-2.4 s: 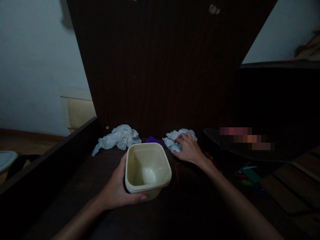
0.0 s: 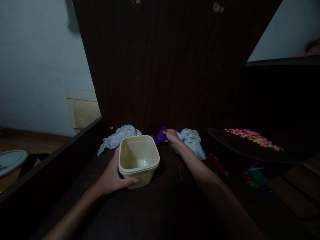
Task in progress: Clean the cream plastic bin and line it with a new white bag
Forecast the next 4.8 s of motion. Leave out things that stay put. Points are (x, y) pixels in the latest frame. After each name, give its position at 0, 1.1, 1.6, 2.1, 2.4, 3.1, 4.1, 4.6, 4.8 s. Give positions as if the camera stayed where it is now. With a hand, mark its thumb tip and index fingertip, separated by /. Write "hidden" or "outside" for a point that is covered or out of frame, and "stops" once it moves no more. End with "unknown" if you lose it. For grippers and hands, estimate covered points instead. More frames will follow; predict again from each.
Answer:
cream plastic bin: (139, 160) (141, 159) (147, 162) (152, 165) (156, 168) (153, 166) (153, 170) stops
purple cloth: (161, 135) (168, 132) (152, 182) (151, 186) (150, 184) (150, 178) (150, 175) (146, 180) (148, 175)
right hand: (160, 129)/(160, 130) (170, 128)/(168, 125) (156, 169)/(148, 162) (151, 180)/(150, 172) (134, 228)/(149, 178) (126, 228)/(142, 178) (140, 204)/(138, 178) outside/(134, 181) (128, 233)/(131, 186)

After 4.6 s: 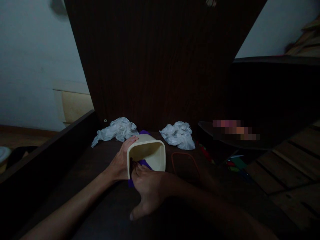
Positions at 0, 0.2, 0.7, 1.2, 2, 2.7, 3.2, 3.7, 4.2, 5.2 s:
cream plastic bin: (146, 157) (145, 157) (146, 157) (145, 158) (148, 160) (148, 161) (150, 162) (149, 160) (149, 162) (146, 157)
purple cloth: (141, 166) (142, 161) (139, 157) (143, 173) (144, 157) (145, 168) (152, 171) (149, 175) (145, 179) (142, 165)
left hand: (142, 167)/(135, 141) (142, 170)/(135, 143) (141, 167)/(135, 143) (141, 175)/(135, 141) (143, 180)/(139, 148) (142, 169)/(139, 146) (145, 178)/(143, 148) (144, 173)/(141, 148) (143, 176)/(140, 145) (142, 166)/(136, 140)
right hand: (132, 217)/(129, 169) (124, 211)/(126, 173) (119, 193)/(121, 170) (122, 238)/(135, 170) (135, 214)/(137, 174) (110, 239)/(126, 163) (134, 225)/(140, 169) (128, 214)/(134, 180) (128, 207)/(136, 176) (127, 224)/(129, 167)

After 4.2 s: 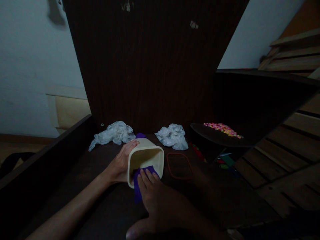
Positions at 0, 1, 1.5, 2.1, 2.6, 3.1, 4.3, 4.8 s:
cream plastic bin: (146, 161) (143, 157) (143, 157) (147, 157) (147, 158) (154, 153) (150, 157) (150, 157)
purple cloth: (142, 179) (139, 165) (147, 171) (143, 159) (148, 172) (149, 166) (141, 174) (143, 167)
left hand: (140, 176)/(137, 146) (139, 166)/(133, 142) (140, 168)/(134, 141) (143, 165)/(137, 142) (144, 172)/(139, 139) (146, 166)/(148, 135) (145, 165)/(141, 144) (148, 177)/(141, 146)
right hand: (127, 205)/(133, 177) (127, 219)/(127, 168) (128, 217)/(143, 170) (129, 197)/(130, 176) (143, 207)/(143, 171) (153, 183)/(144, 170) (128, 206)/(136, 172) unknown

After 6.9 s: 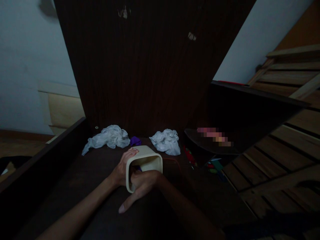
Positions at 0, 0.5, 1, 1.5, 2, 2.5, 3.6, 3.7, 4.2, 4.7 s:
cream plastic bin: (143, 167) (144, 168) (146, 170) (146, 170) (147, 155) (143, 160) (140, 165) stops
purple cloth: (138, 172) (145, 181) (142, 182) (140, 182) (141, 170) (130, 166) (135, 164) (135, 166) (140, 169) (140, 169)
left hand: (140, 177)/(135, 156) (138, 182)/(136, 153) (142, 182)/(139, 155) (140, 183)/(138, 155) (138, 169)/(134, 145) (138, 170)/(131, 150) (136, 174)/(131, 153) (137, 174)/(131, 152) (137, 181)/(133, 154) (136, 174)/(131, 152)
right hand: (121, 219)/(122, 177) (139, 225)/(138, 179) unknown

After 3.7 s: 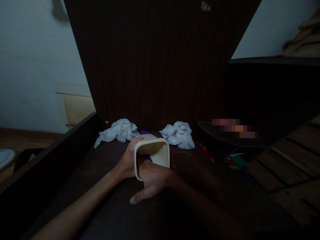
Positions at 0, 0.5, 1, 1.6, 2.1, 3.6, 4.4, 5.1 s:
cream plastic bin: (151, 156) (152, 159) (151, 157) (154, 160) (151, 158) (153, 161) (150, 157) (153, 148)
purple cloth: (146, 158) (152, 162) (151, 162) (151, 162) (146, 163) (150, 162) (144, 171) (149, 161)
left hand: (148, 166)/(142, 142) (150, 173)/(145, 143) (148, 166)/(142, 142) (151, 174)/(146, 144) (146, 168)/(143, 143) (149, 174)/(143, 143) (145, 168)/(142, 141) (144, 163)/(136, 137)
right hand: (130, 209)/(129, 169) (143, 213)/(146, 164) unknown

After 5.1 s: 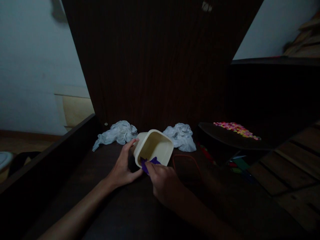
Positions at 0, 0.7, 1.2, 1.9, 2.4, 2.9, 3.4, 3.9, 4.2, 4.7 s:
cream plastic bin: (153, 151) (148, 161) (150, 165) (152, 165) (152, 165) (151, 165) (151, 165) (151, 165) (153, 166) (150, 164)
purple cloth: (149, 165) (135, 175) (146, 163) (153, 178) (143, 161) (151, 178) (146, 161) (150, 181) (149, 168) (142, 166)
left hand: (143, 167)/(135, 140) (141, 168)/(135, 145) (148, 181)/(140, 147) (148, 179)/(142, 150) (147, 177)/(142, 151) (147, 179)/(142, 148) (147, 178)/(141, 150) (146, 178)/(141, 148) (148, 181)/(143, 150) (145, 173)/(140, 147)
right hand: (151, 177)/(144, 169) (119, 219)/(130, 173) (134, 220)/(139, 174) (156, 230)/(147, 180) (136, 225)/(138, 182) (153, 212)/(144, 182) (140, 220)/(136, 172) (150, 197)/(143, 180) (149, 226)/(147, 174) (135, 228)/(129, 171)

